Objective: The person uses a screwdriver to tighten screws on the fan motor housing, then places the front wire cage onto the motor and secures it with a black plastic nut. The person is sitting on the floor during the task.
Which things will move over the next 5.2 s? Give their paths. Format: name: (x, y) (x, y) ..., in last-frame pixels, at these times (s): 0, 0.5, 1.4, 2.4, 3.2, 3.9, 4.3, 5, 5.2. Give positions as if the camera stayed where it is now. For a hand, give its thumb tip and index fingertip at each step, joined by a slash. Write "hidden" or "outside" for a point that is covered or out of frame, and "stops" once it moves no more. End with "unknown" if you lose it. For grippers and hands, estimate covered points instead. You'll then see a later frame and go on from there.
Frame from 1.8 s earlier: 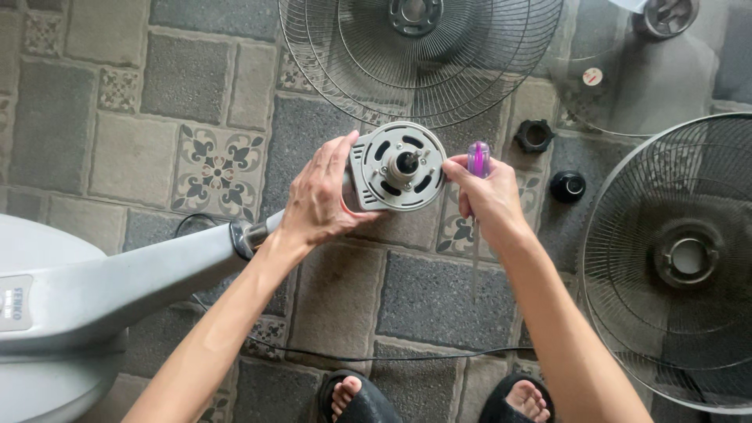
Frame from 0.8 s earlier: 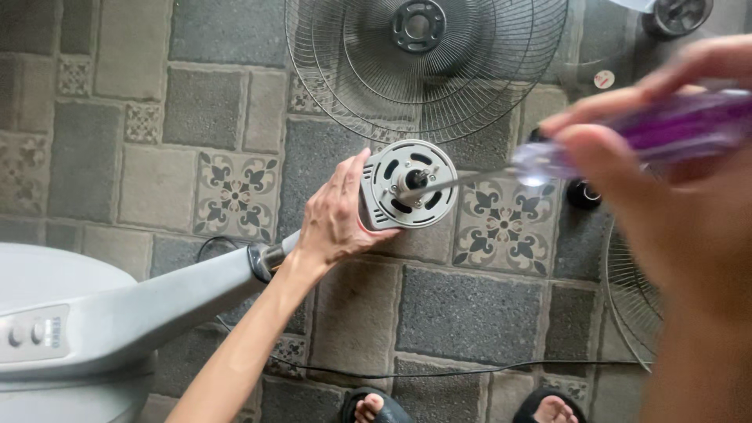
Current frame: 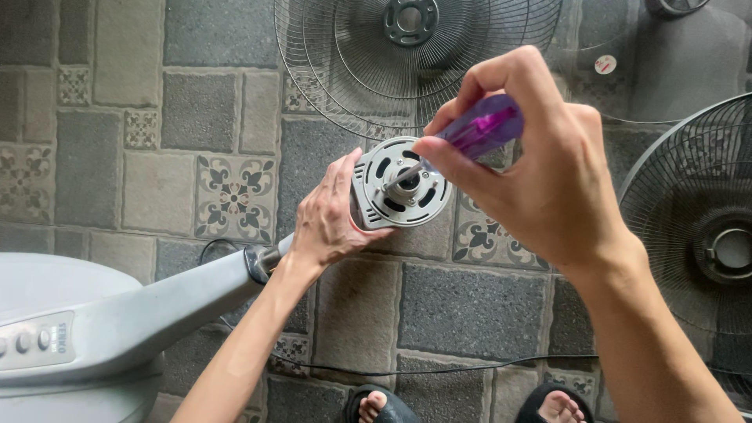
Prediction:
purple-handled screwdriver: (468, 135) (414, 159) (486, 89) (466, 117) (442, 98) (488, 56) (525, 128) (515, 132) (500, 135)
right hand: (427, 139)/(470, 104) (393, 195)/(397, 164) (466, 66)/(493, 46) (473, 126)/(470, 81) (433, 116)/(439, 72) (481, 80)/(499, 42) (531, 120)/(546, 84) (519, 127)/(527, 90) (503, 146)/(498, 111)

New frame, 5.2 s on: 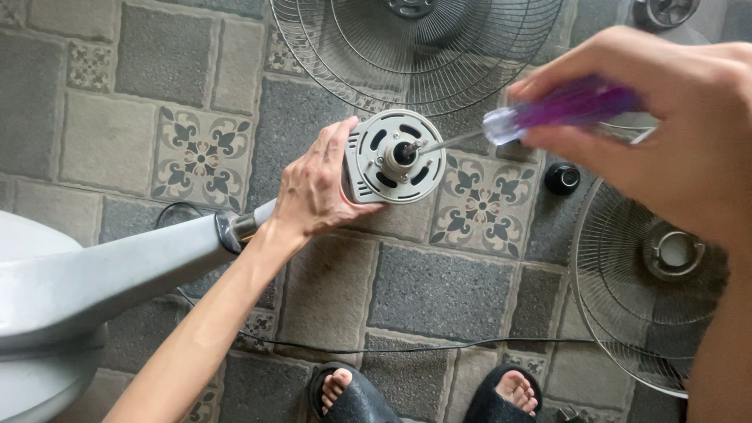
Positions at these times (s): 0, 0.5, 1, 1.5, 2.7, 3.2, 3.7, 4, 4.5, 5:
purple-handled screwdriver: (529, 116) (505, 110) (507, 101) (514, 114) (524, 144) (502, 156) (497, 132) (490, 136) (486, 127) (595, 125)
left hand: (385, 204)/(348, 114) (386, 205)/(345, 115) (385, 203)/(346, 112) (380, 195)/(346, 109) (392, 201)/(353, 108) (394, 198)/(353, 106) (393, 198)/(354, 107) (391, 196)/(352, 106) (385, 189)/(351, 102) (362, 182)/(333, 88)
right hand: (529, 128)/(531, 90) (496, 126)/(504, 86) (496, 115)/(503, 76) (516, 134)/(516, 96) (526, 173)/(538, 130) (500, 191)/(492, 156) (496, 154)/(491, 122) (486, 165)/(488, 126) (487, 156)/(480, 118) (725, 75)/(721, 83)

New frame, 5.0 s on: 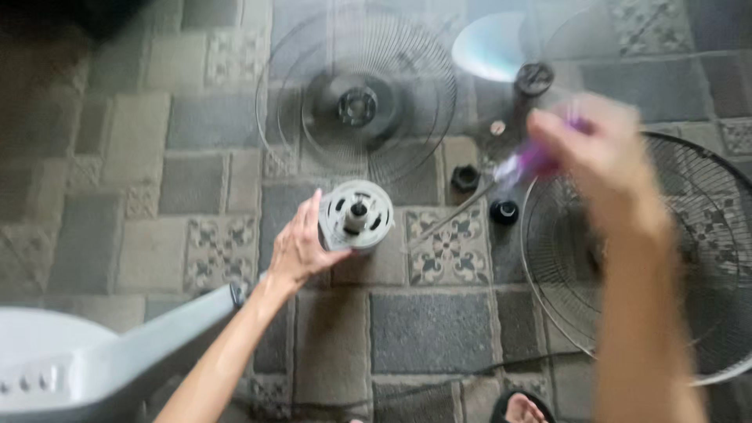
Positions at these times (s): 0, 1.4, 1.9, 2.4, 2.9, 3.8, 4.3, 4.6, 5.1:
purple-handled screwdriver: (511, 172) (447, 265) (446, 265) (440, 273) stops
wire fan cage with slotted black hub: (357, 105) (357, 105) (357, 105) (357, 105) (357, 105) (357, 105) (339, 95) (327, 57) (339, 69)
left hand: (351, 252)/(317, 188) (340, 260)/(302, 202) (356, 259)/(311, 200) (488, 206)/(469, 159) (477, 201)/(458, 159) (407, 322)/(412, 288) (332, 307)/(329, 279) (310, 300)/(306, 274) (49, 205)/(133, 173)
right hand: (540, 122)/(545, 126) (451, 288)/(460, 273) (449, 277)/(469, 264) (478, 245)/(489, 233) (482, 249)/(484, 237) (435, 191)/(445, 186) (400, 160)/(416, 148) (404, 111)/(412, 97) (517, 96)/(490, 81)

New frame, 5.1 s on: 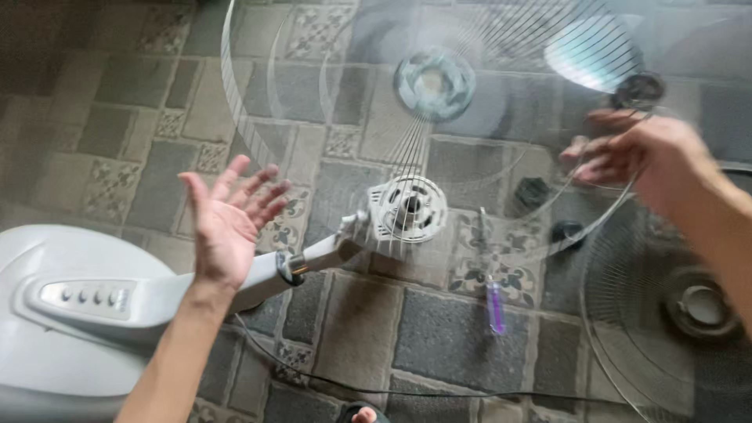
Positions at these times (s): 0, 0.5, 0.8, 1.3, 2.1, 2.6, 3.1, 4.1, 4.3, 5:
wire fan cage with slotted black hub: (434, 85) (417, 200) (411, 209) stops
left hand: (184, 178)/(242, 157) (258, 234)/(260, 202) (259, 238)/(268, 215) (271, 242)/(276, 220) (277, 240)/(281, 218) (281, 250)/(282, 228) (284, 253)/(286, 233) (283, 244)/(284, 225) (285, 247)/(286, 228) (287, 257)/(288, 238)
right hand: (624, 135)/(595, 113) (591, 225)/(562, 198) (576, 233)/(550, 206) (563, 239)/(541, 210) (557, 248)/(537, 220) (553, 221)/(531, 206) (555, 213)/(536, 201) (552, 219)/(535, 209) (551, 213)/(532, 202) (553, 175)/(539, 178)

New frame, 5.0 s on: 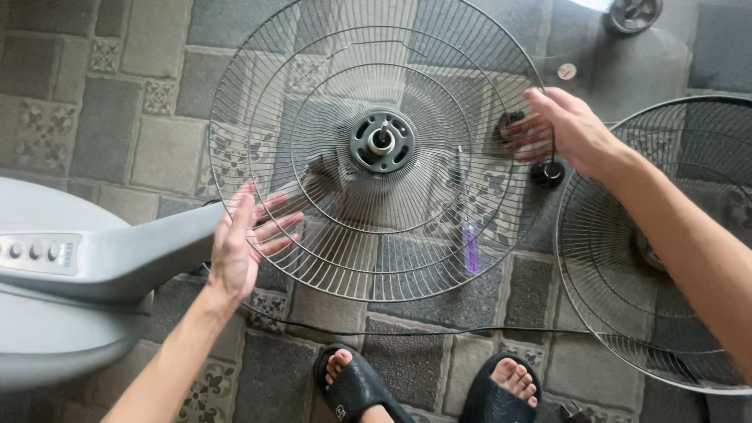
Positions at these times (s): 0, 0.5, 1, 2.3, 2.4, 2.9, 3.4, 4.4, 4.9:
left hand: (246, 195)/(248, 176) (248, 191)/(248, 173) (250, 210)/(261, 196) (293, 249)/(291, 244) (290, 247)/(294, 242) (242, 192)/(258, 178) (244, 200)/(262, 188) (257, 215)/(266, 203) (269, 229)/(281, 231)
right hand: (536, 93)/(520, 99) (535, 110)/(517, 106) (537, 79)/(516, 77) (522, 35)/(498, 38) (527, 38)/(507, 39) (536, 92)/(520, 100) (536, 85)/(518, 95) (529, 66)/(510, 75) (524, 45)/(502, 47)

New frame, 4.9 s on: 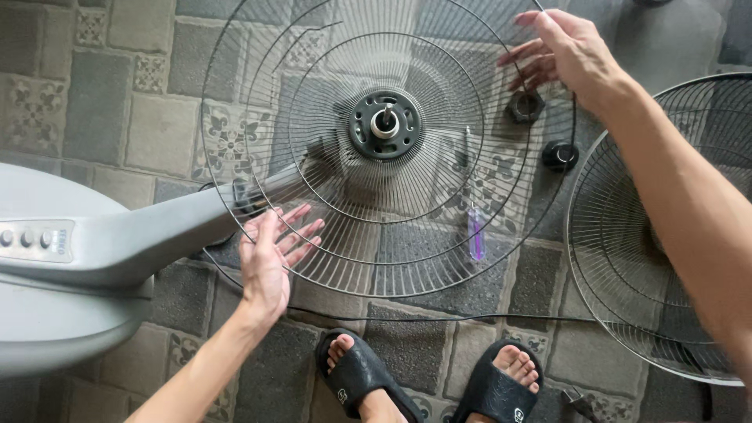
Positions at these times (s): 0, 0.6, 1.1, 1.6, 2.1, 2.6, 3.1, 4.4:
left hand: (268, 211)/(281, 214) (290, 227)/(300, 226) (251, 179)/(250, 160) (251, 191)/(249, 172) (241, 184)/(245, 165) (250, 197)/(247, 176) (272, 224)/(265, 200) (274, 222)/(271, 200)
right hand: (542, 15)/(517, 17) (544, 14)/(522, 18) (554, 79)/(535, 79) (552, 66)/(531, 68) (552, 64)/(532, 67) (562, 48)/(536, 51) (540, 21)/(518, 26) (553, 52)/(528, 64)

